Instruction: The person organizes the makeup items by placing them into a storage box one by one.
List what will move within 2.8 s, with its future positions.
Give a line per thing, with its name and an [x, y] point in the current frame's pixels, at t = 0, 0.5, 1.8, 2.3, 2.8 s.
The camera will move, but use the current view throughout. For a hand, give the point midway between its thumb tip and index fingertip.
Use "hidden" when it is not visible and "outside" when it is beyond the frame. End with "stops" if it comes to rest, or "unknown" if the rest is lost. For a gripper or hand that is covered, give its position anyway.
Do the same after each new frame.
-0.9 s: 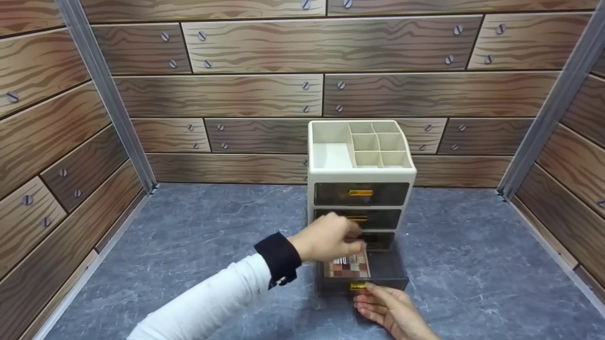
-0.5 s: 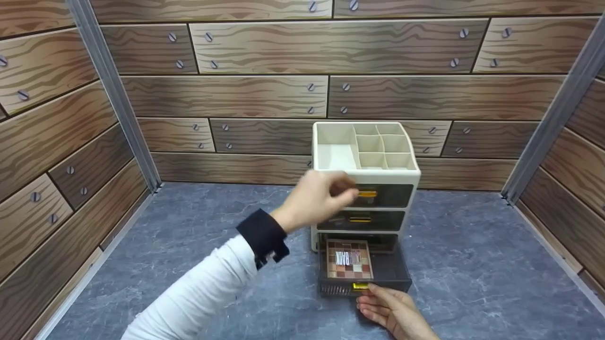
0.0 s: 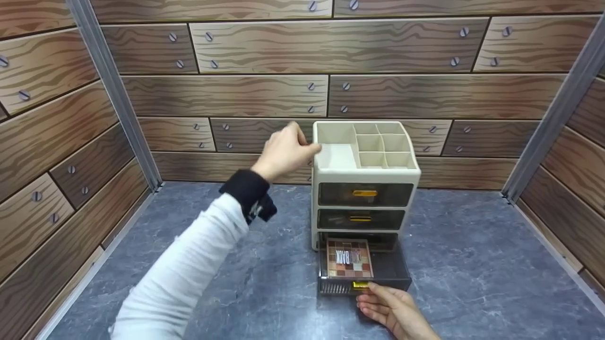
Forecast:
translucent gray drawer with gold handle: [365, 270] [365, 270] [362, 259] [360, 248] [357, 242]
right hand: [372, 288] [371, 288] [371, 269] [370, 256] [367, 244]

